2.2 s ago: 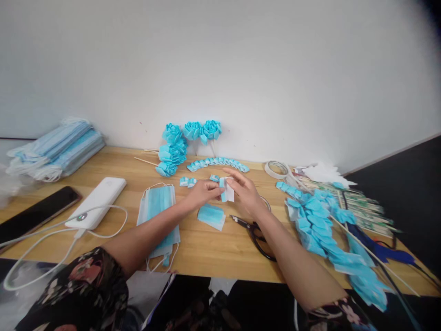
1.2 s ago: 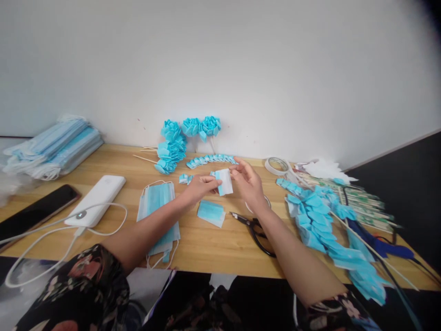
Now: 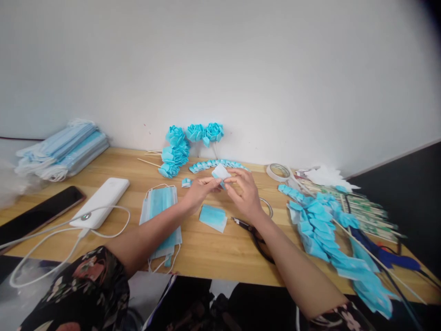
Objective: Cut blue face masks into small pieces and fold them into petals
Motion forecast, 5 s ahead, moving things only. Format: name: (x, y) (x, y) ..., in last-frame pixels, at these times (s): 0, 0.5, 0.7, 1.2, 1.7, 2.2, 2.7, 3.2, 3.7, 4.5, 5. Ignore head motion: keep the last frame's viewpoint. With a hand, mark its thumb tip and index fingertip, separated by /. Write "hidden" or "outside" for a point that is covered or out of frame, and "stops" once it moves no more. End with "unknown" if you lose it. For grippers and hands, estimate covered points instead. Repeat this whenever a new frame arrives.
left hand: (222, 180)/(224, 186) (225, 183)/(225, 190) (225, 185)/(224, 192) (227, 188)/(226, 193) (226, 187)/(225, 194) (219, 176)/(222, 182) (219, 177)/(222, 181) (222, 180)/(225, 184) (220, 177)/(219, 184) (221, 178)/(223, 183) (222, 180)/(223, 182)
right hand: (227, 184)/(225, 183) (226, 185)/(225, 184) (227, 185)/(226, 186) (229, 185)/(227, 187) (229, 185)/(227, 188) (232, 180)/(224, 189) (226, 187)/(224, 190) (225, 187)/(227, 194) (233, 180)/(230, 173) (226, 185)/(221, 184) (224, 187)/(221, 188)

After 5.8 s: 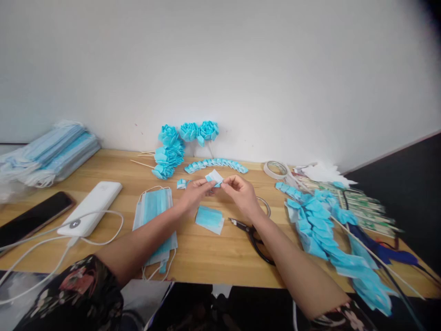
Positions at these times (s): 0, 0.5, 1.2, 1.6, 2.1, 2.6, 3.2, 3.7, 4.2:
small blue and white mask piece: (214, 177) (215, 178) (221, 181) (219, 185) (216, 176) stops
left hand: (218, 181)/(217, 185) (218, 183)/(216, 189) (217, 180)/(216, 187) (219, 183)/(216, 191) (213, 176)/(214, 181) (214, 179)/(210, 180) (213, 177)/(213, 177) (216, 179)/(214, 179) (216, 181)/(217, 178)
right hand: (222, 185)/(224, 186) (225, 180)/(223, 174) (219, 187)/(219, 172) (222, 182)/(219, 176) (227, 179)/(230, 173) (216, 189)/(220, 179) (223, 187)/(218, 187) (222, 188)/(214, 186) (222, 183)/(221, 185)

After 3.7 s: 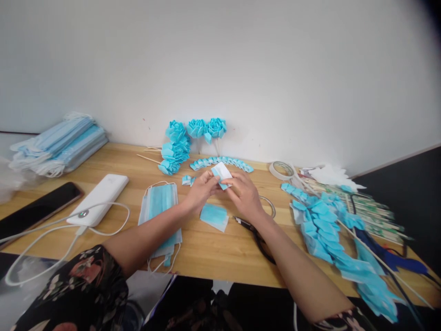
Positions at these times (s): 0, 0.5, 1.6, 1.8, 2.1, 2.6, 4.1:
small blue and white mask piece: (221, 174) (221, 173) (225, 174) (225, 175) (228, 180) (227, 183) (223, 187)
left hand: (223, 176)/(221, 177) (223, 179)/(223, 176) (228, 182)/(224, 185) (225, 179)/(221, 184) (226, 181)/(222, 186) (227, 184)/(223, 192) (225, 179)/(222, 188)
right hand: (228, 186)/(220, 184) (229, 181)/(228, 183) (231, 181)/(232, 168) (226, 184)/(227, 170) (227, 184)/(227, 169) (230, 180)/(229, 171) (230, 185)/(224, 183)

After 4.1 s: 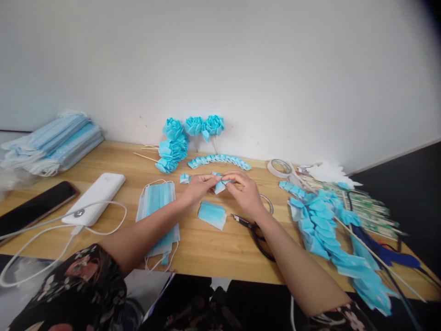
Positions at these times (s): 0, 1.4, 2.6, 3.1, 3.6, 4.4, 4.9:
right hand: (228, 183)/(222, 181) (228, 178)/(230, 185) (227, 180)/(228, 185) (225, 181)/(226, 186) (227, 179)/(229, 185) (224, 182)/(228, 189) (227, 178)/(226, 184)

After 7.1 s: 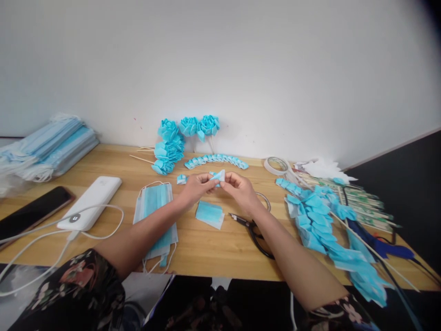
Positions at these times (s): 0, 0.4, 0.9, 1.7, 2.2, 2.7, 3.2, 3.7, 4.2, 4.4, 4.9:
right hand: (221, 181)/(221, 183) (221, 181)/(221, 182) (225, 181)/(217, 180) (225, 181)/(216, 177) (227, 182)/(215, 177) (230, 173)/(220, 173) (222, 182)/(220, 178) (222, 180)/(223, 184) (223, 180)/(222, 184) (224, 178)/(225, 187) (234, 179)/(234, 184)

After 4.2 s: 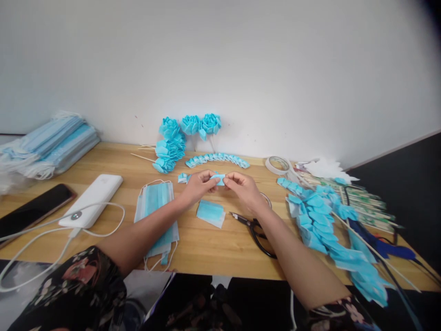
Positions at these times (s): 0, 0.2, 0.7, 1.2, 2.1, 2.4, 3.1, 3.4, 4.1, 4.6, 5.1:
small blue and white mask piece: (218, 179) (218, 179) (219, 180) (219, 181) (223, 188) (223, 189) (222, 188) (222, 188) (223, 186) (224, 190) (227, 188)
left hand: (223, 179)/(217, 182) (223, 179)/(217, 182) (222, 180)/(218, 183) (222, 181)/(217, 184) (226, 187)/(220, 192) (227, 188)/(221, 192) (228, 187)/(220, 191) (228, 185)/(221, 190) (225, 184)/(222, 190) (224, 186)/(220, 193) (231, 193)/(221, 196)
right hand: (224, 179)/(224, 183) (226, 177)/(226, 185) (235, 178)/(235, 183) (237, 216)/(235, 217) (247, 195)/(243, 196) (235, 188)/(229, 188) (231, 189)/(225, 189) (230, 189)/(224, 189) (231, 189)/(224, 188) (233, 187)/(228, 179) (232, 187)/(230, 175)

